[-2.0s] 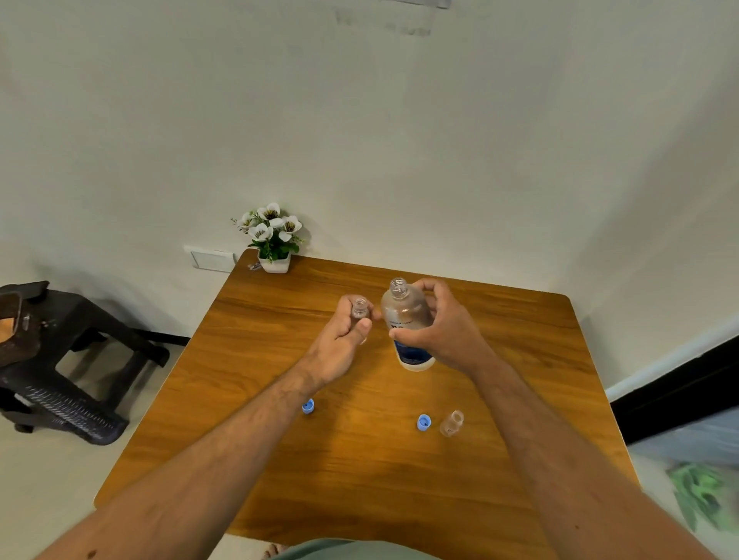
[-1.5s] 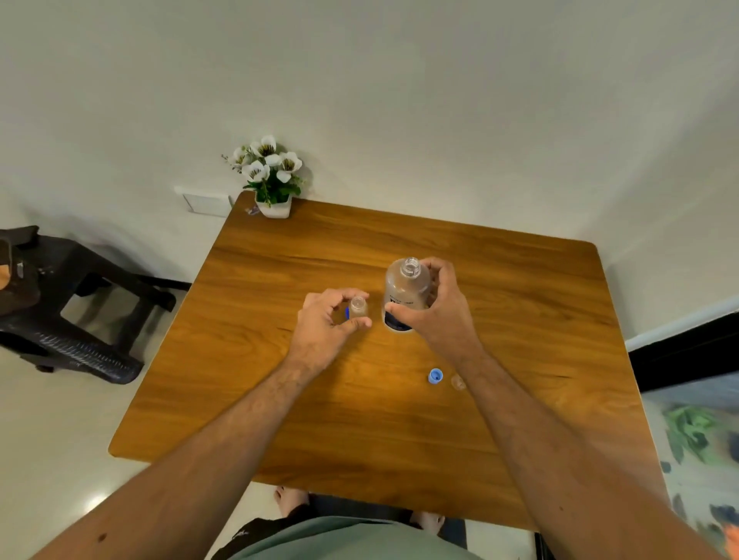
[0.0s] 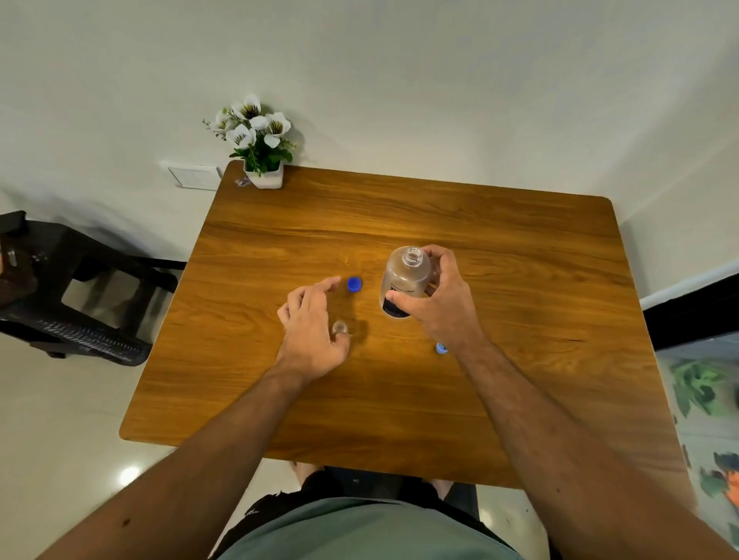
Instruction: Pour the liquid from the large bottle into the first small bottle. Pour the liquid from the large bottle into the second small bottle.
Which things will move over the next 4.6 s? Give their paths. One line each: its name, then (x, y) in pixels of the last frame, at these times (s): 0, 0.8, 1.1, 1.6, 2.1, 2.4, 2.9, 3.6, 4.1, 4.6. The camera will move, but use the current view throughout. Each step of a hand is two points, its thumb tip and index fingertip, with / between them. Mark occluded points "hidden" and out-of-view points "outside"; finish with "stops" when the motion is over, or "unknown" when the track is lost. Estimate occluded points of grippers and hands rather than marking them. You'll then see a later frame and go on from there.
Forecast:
large clear solution bottle: (405, 282) (552, 294) (566, 313) (561, 297) (499, 263) (488, 264) (491, 266) (500, 268) (497, 270) (496, 274)
small clear bottle: (471, 347) (471, 347) (472, 349) (474, 306) (432, 247) (419, 249) (415, 253) (412, 260) (408, 263) (406, 267)
left hand: (344, 330)/(337, 276) (491, 362)/(483, 309) (494, 362)/(485, 322) (494, 309)/(499, 293) (476, 261)/(456, 248) (469, 260)/(440, 241) (462, 265)/(431, 250) (458, 266)/(427, 256) (454, 269)/(427, 260) (452, 275)/(425, 266)
right hand: (387, 297)/(419, 253) (532, 304)/(574, 263) (548, 325)/(585, 283) (536, 310)/(568, 253) (474, 284)/(485, 208) (460, 287)/(462, 212) (460, 290)/(452, 216) (465, 287)/(446, 231) (462, 287)/(444, 233) (458, 291)/(442, 238)

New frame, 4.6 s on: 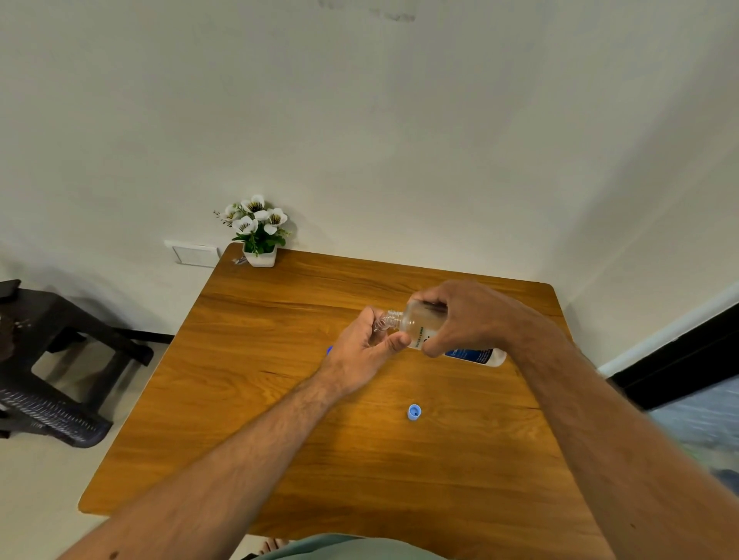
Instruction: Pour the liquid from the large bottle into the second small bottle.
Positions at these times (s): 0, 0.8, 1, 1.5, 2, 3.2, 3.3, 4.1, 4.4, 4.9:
left hand: (411, 332)/(393, 330) (410, 338)/(394, 335) (410, 340)/(392, 337) (409, 340)/(391, 338) (406, 339)/(390, 337) stops

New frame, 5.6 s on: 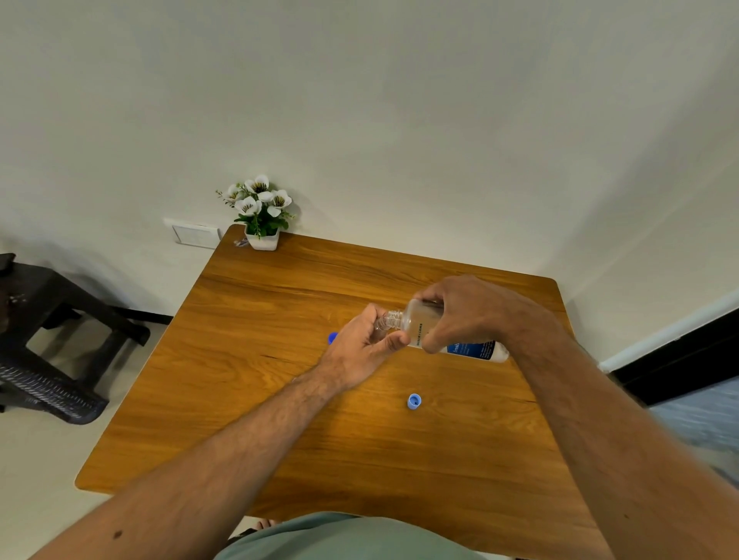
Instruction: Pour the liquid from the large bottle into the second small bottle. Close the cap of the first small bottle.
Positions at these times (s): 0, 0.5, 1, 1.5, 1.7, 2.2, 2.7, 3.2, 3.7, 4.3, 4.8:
large clear solution bottle: (448, 331) (441, 334) (430, 331) (414, 327) (402, 323) (403, 330) stops
small clear bottle: hidden hidden hidden (320, 381) (320, 381) (320, 381) (320, 381) (320, 381) (320, 381) (318, 381) (338, 319)
small clear bottle: (379, 327) (376, 327) (378, 325) (385, 351) (390, 366) (398, 398) stops
small light blue cap: (297, 382) (297, 382) (297, 382) (297, 382) (297, 382) (297, 382) (297, 382) (297, 382) (297, 382) (297, 381) (299, 302)
left hand: (413, 333)/(393, 327) (386, 348)/(388, 331) (384, 339)/(392, 322) (392, 366)/(402, 345) (399, 381)/(407, 358) (405, 407)/(405, 378) (401, 416)/(388, 367) (366, 378)/(373, 341) (290, 386)/(300, 350) (302, 384)/(304, 366) (311, 299)/(319, 288)
right hand: (420, 345)/(409, 304) (417, 349)/(405, 301) (414, 345)/(416, 296) (400, 344)/(421, 304) (390, 339)/(408, 300) (393, 345)/(414, 304) (409, 362)/(432, 321) (402, 350)/(396, 343) (329, 394)/(332, 353) (313, 389)/(318, 367) (323, 326)/(340, 309)

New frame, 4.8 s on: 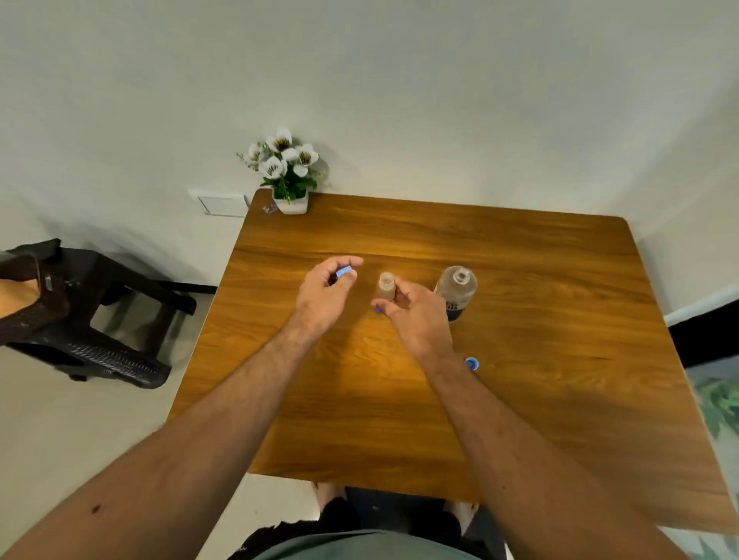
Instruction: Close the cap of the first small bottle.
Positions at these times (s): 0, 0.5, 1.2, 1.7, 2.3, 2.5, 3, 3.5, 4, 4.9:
small clear bottle: (386, 288) (440, 157) (481, 116) (474, 109) (473, 114) (473, 116) (472, 126) (468, 134) (448, 156) (372, 329)
small light blue cap: (343, 272) (430, 112) (497, 73) (488, 61) (486, 68) (484, 76) (482, 84) (478, 93) (464, 107) (371, 317)
left hand: (355, 268)/(362, 255) (444, 130)/(428, 100) (496, 88)/(506, 54) (497, 78)/(492, 46) (506, 82)/(505, 46) (491, 83)/(495, 55) (500, 102)/(502, 60) (491, 109)/(480, 94) (469, 124)/(469, 109) (332, 323)/(349, 293)
right hand: (371, 297)/(386, 275) (418, 173)/(426, 161) (458, 127)/(468, 120) (452, 121)/(463, 116) (451, 122)/(461, 140) (451, 128)/(461, 142) (449, 139)/(466, 159) (450, 145)/(453, 137) (432, 167)/(433, 155) (364, 338)/(372, 322)

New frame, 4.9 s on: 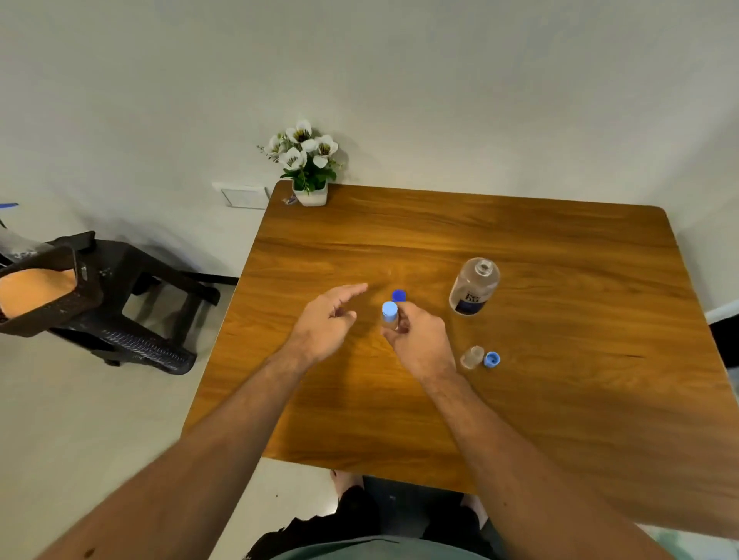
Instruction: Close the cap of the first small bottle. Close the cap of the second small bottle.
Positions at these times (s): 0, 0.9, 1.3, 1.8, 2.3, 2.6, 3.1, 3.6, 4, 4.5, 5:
small clear bottle: (390, 321) (388, 350) stops
small clear bottle: (472, 358) (472, 358) (472, 358) (472, 358) (473, 356) (475, 350) (523, 327) (522, 304) (509, 252) (504, 252) (502, 260)
small light blue cap: (389, 309) (388, 341) stops
small light blue cap: (492, 359) (492, 359) (492, 359) (492, 359) (492, 359) (492, 359) (494, 360) (497, 308) (522, 227) (514, 230) (511, 237)
left hand: (350, 314)/(367, 285) (352, 337)/(371, 303) (409, 324)/(439, 284) (439, 358)/(459, 325) (439, 364)/(456, 332) (441, 363)/(453, 330) (495, 368)/(494, 335) (501, 317)/(496, 302) (525, 241)/(524, 217) (520, 247)/(517, 219) (511, 250)/(522, 221)
right hand: (382, 330)/(390, 314) (404, 350)/(404, 322) (485, 327)/(478, 308) (474, 362)/(480, 327) (471, 366)/(474, 333) (467, 360)/(474, 337) (514, 336)/(524, 315) (511, 315)/(523, 292) (498, 257)/(512, 231) (492, 260)/(507, 236) (489, 266)/(501, 242)

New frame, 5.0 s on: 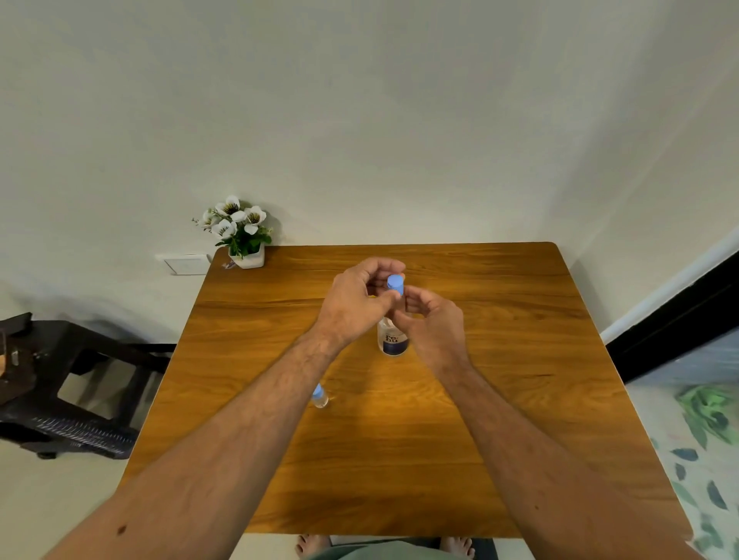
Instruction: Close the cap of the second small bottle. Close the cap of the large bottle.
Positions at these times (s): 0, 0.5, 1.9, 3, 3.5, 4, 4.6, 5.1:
large clear solution bottle: (393, 330) (393, 330) (393, 330) (393, 330) (393, 330) (395, 327) (394, 307) (378, 280)
small clear bottle: (397, 303) (400, 306) (406, 300) (408, 396) stops
small light blue cap: (395, 283) (398, 286) (405, 277) (409, 386) stops
dark blue cap: (332, 344) (332, 344) (332, 344) (332, 344) hidden hidden (365, 268) (373, 229)
left hand: (398, 294)/(403, 269) (413, 298)/(414, 277) (418, 284)/(410, 273) (366, 355)/(369, 332) (361, 342)/(366, 323) (338, 345)/(334, 335) (371, 273)/(365, 261) (387, 236)/(369, 220)
right hand: (385, 309)/(397, 287) (390, 310)/(398, 289) (394, 309)/(399, 287) (403, 404)/(405, 379) (431, 390)/(416, 365) (380, 355)/(406, 305) (376, 320)/(395, 296) (356, 290)/(380, 258)

